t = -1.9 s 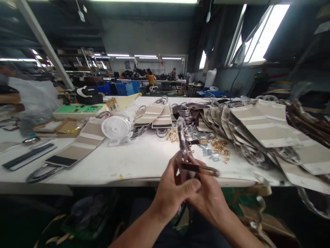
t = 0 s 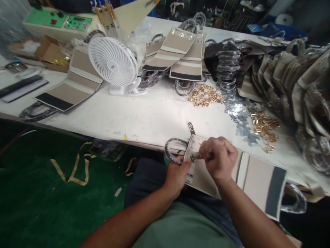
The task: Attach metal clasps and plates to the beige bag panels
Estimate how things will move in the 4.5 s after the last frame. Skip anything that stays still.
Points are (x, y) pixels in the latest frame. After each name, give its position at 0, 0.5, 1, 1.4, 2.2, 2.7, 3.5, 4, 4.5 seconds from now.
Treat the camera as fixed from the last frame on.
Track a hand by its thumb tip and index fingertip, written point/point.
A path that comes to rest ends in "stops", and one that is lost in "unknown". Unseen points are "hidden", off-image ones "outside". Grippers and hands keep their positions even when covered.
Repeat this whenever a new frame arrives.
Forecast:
beige and burgundy bag panel with handles: (235, 176) (233, 176) (234, 181) (238, 180) (230, 174) (227, 173) (223, 178) (223, 178) (221, 175)
hand tool with wrapped handle: (200, 155) (197, 152) (225, 153) (226, 157) (228, 163) (248, 130) (213, 162) (212, 168) (217, 144)
left hand: (193, 160)/(191, 162) (193, 161)/(191, 165) (193, 163)/(192, 163) (180, 160)/(172, 149) (189, 154)/(194, 140) (186, 151)/(194, 140) (188, 151)/(193, 141) (189, 147)/(194, 141) (192, 143)/(192, 143)
right hand: (213, 139)/(214, 155) (185, 143)/(195, 159) (207, 145)/(212, 158) (201, 145)/(198, 146) (198, 151)/(196, 147) (237, 130)/(236, 126) (197, 141)/(198, 143) (197, 143)/(196, 145) (240, 121)/(234, 134)

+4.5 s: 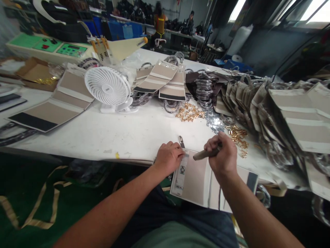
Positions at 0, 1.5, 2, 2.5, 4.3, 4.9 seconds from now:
beige and burgundy bag panel with handles: (212, 183) (218, 189) (221, 189) (218, 186) (162, 71) (162, 71)
beige and burgundy bag panel with handles: (58, 101) (58, 101) (58, 101) (58, 101) (56, 108) hidden
hand tool with wrapped handle: (205, 154) (192, 152) (188, 143) (195, 143) hidden hidden
left hand: (184, 155)/(185, 155) (186, 152)/(183, 152) (184, 151)/(181, 150) (185, 151)/(183, 151) outside unknown
right hand: (219, 134)/(217, 144) (198, 135)/(199, 151) (183, 135)/(190, 150) (200, 133)/(199, 150) unknown

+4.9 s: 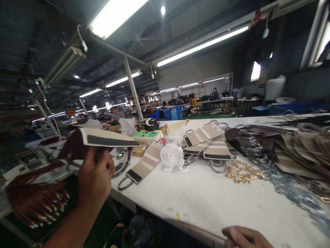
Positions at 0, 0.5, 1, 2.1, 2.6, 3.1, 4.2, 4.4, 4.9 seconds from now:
beige and burgundy bag panel with handles: (101, 141) (196, 239) (255, 243) outside outside outside (231, 243) (228, 244) (229, 246)

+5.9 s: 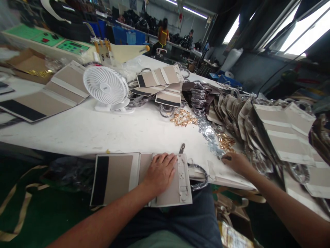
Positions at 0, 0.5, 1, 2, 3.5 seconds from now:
hand tool with wrapped handle: hidden (248, 182) (247, 182) hidden (201, 152)
small silver metal plate: hidden (223, 161) (222, 163) (179, 158) (181, 161)
left hand: (175, 169)/(179, 158) (175, 169)/(179, 158) (174, 170)/(177, 159) (174, 171)/(177, 158) (178, 161)/(180, 160)
right hand: (224, 159)/(222, 159) (225, 163)/(224, 164) (222, 164)/(223, 166) (182, 159)/(177, 160) (207, 135)/(205, 141)

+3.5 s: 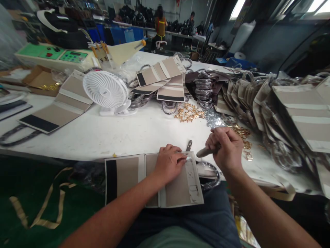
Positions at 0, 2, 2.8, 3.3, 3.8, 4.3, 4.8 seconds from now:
hand tool with wrapped handle: (207, 151) (184, 151) (197, 150) (191, 152) (193, 156) (205, 145) (216, 135)
left hand: (185, 160)/(187, 158) (183, 153)/(178, 154) (186, 156)/(181, 156) (183, 151)/(179, 151) (174, 189)/(186, 177) (182, 205)/(190, 174) (183, 209)/(190, 177)
right hand: (213, 131)/(212, 138) (169, 151)/(183, 160) (195, 139)/(202, 151) (187, 155)/(184, 153) (190, 158)/(185, 152) (216, 130)/(217, 129) (217, 129)/(218, 128)

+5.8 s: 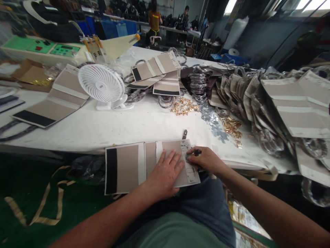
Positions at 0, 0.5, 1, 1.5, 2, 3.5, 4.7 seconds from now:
beige and burgundy bag panel with handles: (152, 166) (152, 167) (152, 166) (153, 164) (154, 163) (151, 167) (226, 189)
hand tool with wrapped handle: (196, 154) (194, 156) (194, 156) (202, 150) (201, 150) (216, 158) (284, 170)
left hand: (180, 190)/(184, 162) (181, 189)/(185, 161) (181, 190)/(189, 163) (182, 189)/(190, 164) (181, 189)/(190, 163) (182, 189)/(189, 168) (212, 140)/(197, 119)
right hand: (188, 159)/(187, 156) (188, 160)/(186, 157) (189, 159)/(187, 158) (193, 152)/(192, 152) (214, 133)/(213, 144) (212, 151)/(214, 167) (305, 112)/(273, 135)

